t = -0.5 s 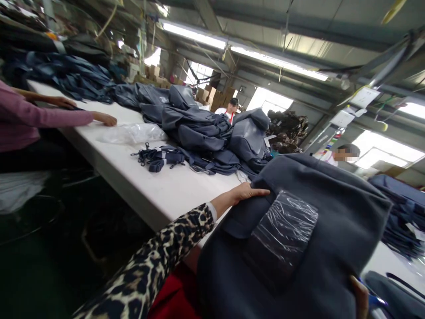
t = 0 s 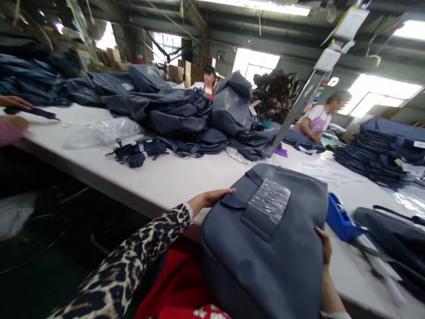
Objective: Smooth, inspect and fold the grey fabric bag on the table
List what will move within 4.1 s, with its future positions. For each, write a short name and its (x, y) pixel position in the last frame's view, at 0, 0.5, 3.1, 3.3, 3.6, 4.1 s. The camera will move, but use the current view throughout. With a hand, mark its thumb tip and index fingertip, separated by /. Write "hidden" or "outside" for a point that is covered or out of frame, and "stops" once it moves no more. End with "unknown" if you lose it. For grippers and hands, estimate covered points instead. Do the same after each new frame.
grey fabric bag with clear pocket: (266, 235) (271, 215) (242, 204) (242, 207) (233, 201) (238, 198)
left hand: (238, 192)/(239, 199) (239, 164)/(238, 167) (205, 214)/(202, 207) (206, 213)/(202, 206) (205, 217)/(201, 206) (216, 222)/(211, 228)

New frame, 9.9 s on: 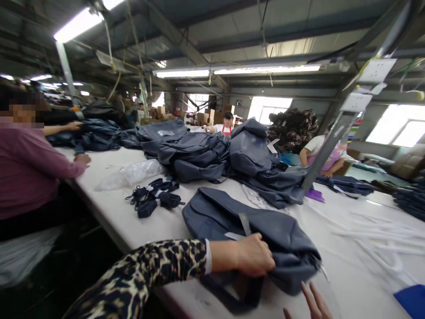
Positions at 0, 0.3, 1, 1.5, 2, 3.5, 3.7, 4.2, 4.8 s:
grey fabric bag with clear pocket: (251, 241) (290, 317) outside (284, 315) (290, 306) (285, 308) (281, 306) outside outside
left hand: (265, 275)/(262, 271) outside (288, 249)/(270, 245) (274, 250)/(265, 251) (279, 260)/(280, 259) (225, 244)/(221, 249) (233, 242)/(223, 249) (232, 246)/(235, 238) (256, 229)/(253, 221)

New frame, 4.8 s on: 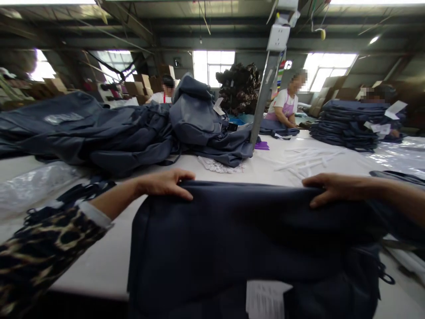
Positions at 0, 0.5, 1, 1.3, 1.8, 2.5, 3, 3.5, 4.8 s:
grey fabric bag with clear pocket: (252, 248) (271, 194) (261, 244) (263, 249) (261, 246) (266, 244) (256, 240) (239, 246) (220, 229)
left hand: (194, 199)/(194, 191) (177, 209)/(180, 208) (172, 276)/(187, 232) (168, 246)/(176, 235) (196, 210)/(189, 205) (200, 197)/(189, 206) (170, 204)/(169, 211) (139, 260)/(153, 229) (165, 279)/(136, 251)
right hand: (311, 202)/(304, 190) (357, 236)/(351, 230) (276, 276)/(266, 241) (263, 270)/(241, 256) (266, 279)/(240, 265) (267, 285)/(240, 269) (247, 280)/(229, 259) (212, 263)/(190, 250) (194, 196)/(201, 189)

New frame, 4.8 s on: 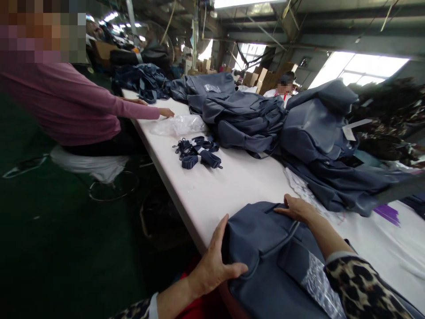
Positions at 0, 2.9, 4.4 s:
grey fabric bag with clear pocket: (305, 275) outside outside
right hand: (275, 207)/(284, 205) outside outside

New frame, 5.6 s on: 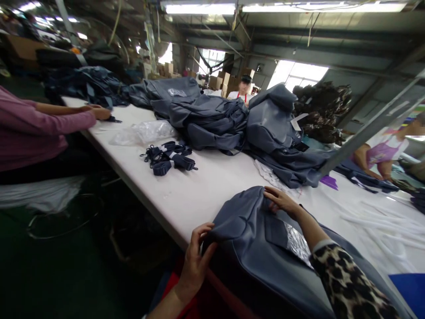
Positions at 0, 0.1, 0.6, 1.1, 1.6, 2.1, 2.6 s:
grey fabric bag with clear pocket: (292, 253) (288, 252) (287, 242) (286, 242) (299, 254) (297, 256) (292, 247)
left hand: (213, 241)/(211, 228) (213, 241)/(213, 231) (227, 255)/(224, 239) (222, 248)/(218, 235) (218, 239)/(213, 232) (220, 241)/(216, 226) (218, 238)/(216, 232)
right hand: (264, 191)/(263, 189) (260, 189)/(260, 186) (257, 183)/(257, 181) (254, 194)/(253, 185) (241, 203)/(253, 189) (252, 227)/(252, 211) (238, 235)/(245, 214)

